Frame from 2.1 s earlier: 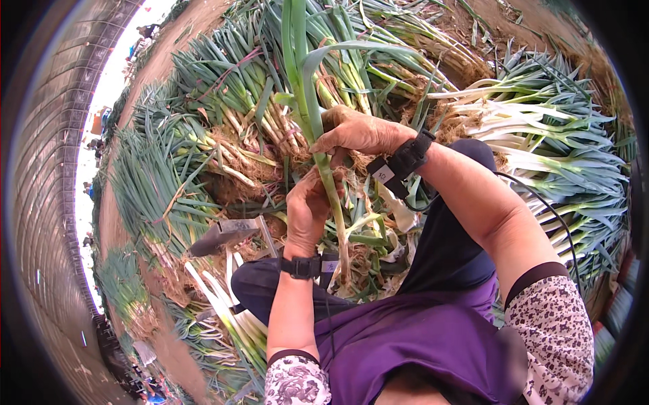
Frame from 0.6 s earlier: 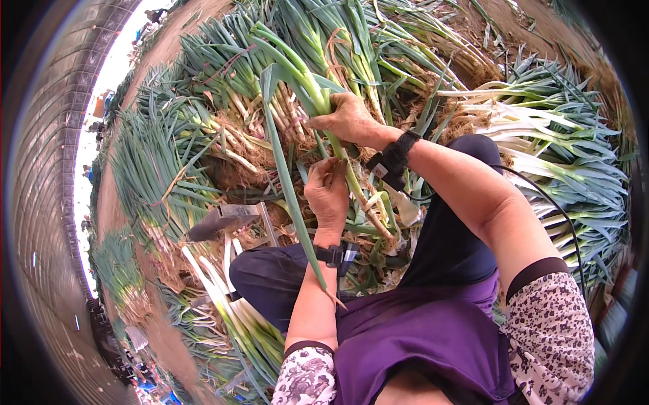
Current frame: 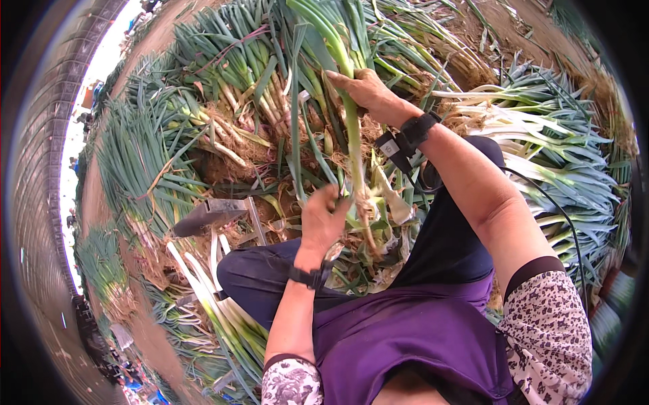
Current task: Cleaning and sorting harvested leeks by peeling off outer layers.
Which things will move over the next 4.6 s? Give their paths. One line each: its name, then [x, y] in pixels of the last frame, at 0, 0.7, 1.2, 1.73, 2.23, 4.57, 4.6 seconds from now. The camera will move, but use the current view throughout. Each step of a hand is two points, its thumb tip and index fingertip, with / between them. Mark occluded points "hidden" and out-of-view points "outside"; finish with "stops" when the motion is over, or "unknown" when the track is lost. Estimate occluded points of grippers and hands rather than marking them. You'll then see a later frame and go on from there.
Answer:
slender leek with a long drooping leaf: [349, 89] [341, 103] [352, 103] [389, 91] [380, 86] outside outside
left hand: [349, 202]/[337, 193] [338, 166]/[341, 164] [355, 171]/[355, 180] [353, 208]/[348, 205] [363, 200]/[356, 201] [372, 126]/[367, 141] [370, 116]/[363, 132]
right hand: [328, 76]/[336, 90] [312, 98]/[322, 103] [329, 76]/[333, 85] [385, 42]/[387, 51] [373, 60]/[380, 57] [449, 38]/[442, 39] [457, 55]/[450, 58]

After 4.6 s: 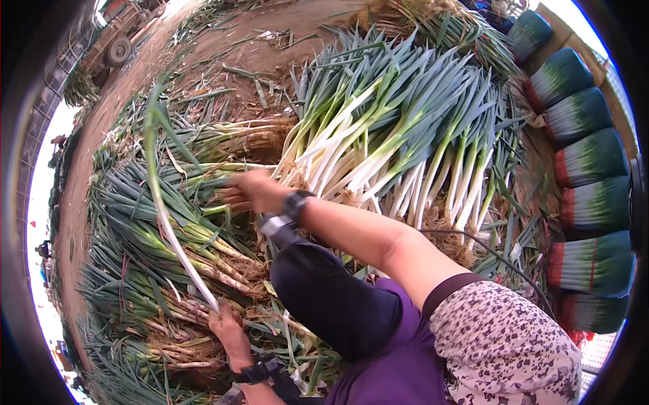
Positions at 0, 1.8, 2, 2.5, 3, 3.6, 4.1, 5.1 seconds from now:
slender leek with a long drooping leaf: [155, 188] [270, 274] [257, 290] hidden hidden hidden hidden hidden
thin unpeeled leek: hidden hidden hidden hidden hidden [187, 265] [196, 275] [207, 352]
left hand: [219, 299]/[228, 311] [313, 365]/[307, 364] [316, 373]/[312, 369] outside outside [242, 359]/[241, 357] [247, 348]/[240, 345] [247, 378]/[246, 373]
right hand: [227, 176]/[225, 185] [285, 260]/[277, 246] [259, 252]/[244, 244] outside [277, 299]/[262, 267] [251, 296]/[255, 286] [258, 306]/[260, 300] [336, 366]/[338, 359]

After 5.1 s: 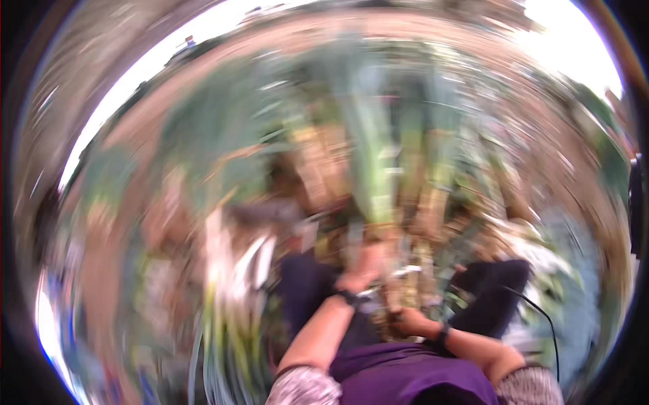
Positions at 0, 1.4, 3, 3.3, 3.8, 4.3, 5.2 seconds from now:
thin unpeeled leek: [379, 197] [103, 399] hidden hidden hidden hidden hidden
thick leek with broad green leaves: hidden hidden [437, 190] [419, 219] [419, 217] [409, 198] [461, 213]
left hand: [381, 246]/[385, 243] [161, 401]/[162, 401] [405, 223]/[398, 218] [419, 217]/[423, 223] [413, 208]/[424, 212] [409, 202]/[418, 209] [452, 216]/[457, 220]
right hand: [384, 325]/[387, 325] [325, 233]/[325, 233] [410, 252]/[413, 255] [399, 306]/[406, 308] [427, 232]/[425, 243] [399, 293]/[400, 291] [463, 193]/[458, 203]

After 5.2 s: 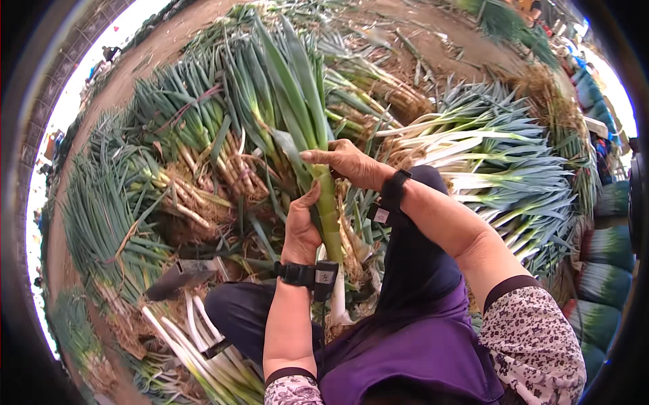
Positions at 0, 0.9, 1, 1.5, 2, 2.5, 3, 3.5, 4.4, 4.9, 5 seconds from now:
thick leek with broad green leaves: [321, 172] [345, 145] [341, 146] [337, 153] [330, 159] [341, 150] [338, 153] [322, 160] [319, 154] [297, 173] [296, 175]
left hand: [313, 182]/[324, 181] [311, 233]/[289, 215] [327, 206]/[309, 188] [335, 196]/[340, 190] [337, 211]/[331, 203] [320, 230]/[313, 220] [340, 208]/[337, 207] [321, 221]/[325, 223] [328, 262]/[315, 252] [304, 208]/[297, 200] [297, 205]/[290, 199]
right hand: [305, 155]/[314, 162] [331, 120]/[328, 120] [325, 123]/[321, 122] [323, 124]/[321, 125] [313, 128]/[313, 129] [322, 116]/[323, 121] [320, 121]/[310, 127] [301, 137]/[297, 140] [302, 127]/[303, 133] [289, 161]/[290, 156] [286, 167]/[290, 159]

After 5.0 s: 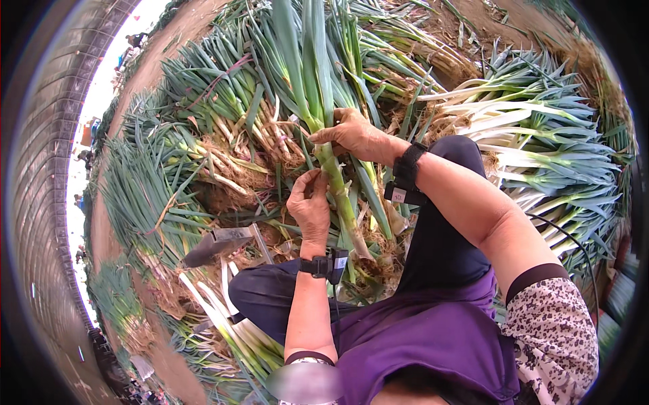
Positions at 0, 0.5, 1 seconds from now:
thick leek with broad green leaves: [322, 144] [325, 139] [335, 133]
left hand: [323, 175]/[318, 169] [314, 185]/[316, 187] [342, 206]/[331, 204]
right hand: [310, 136]/[315, 128] [310, 120]/[314, 106] [317, 113]/[320, 98]

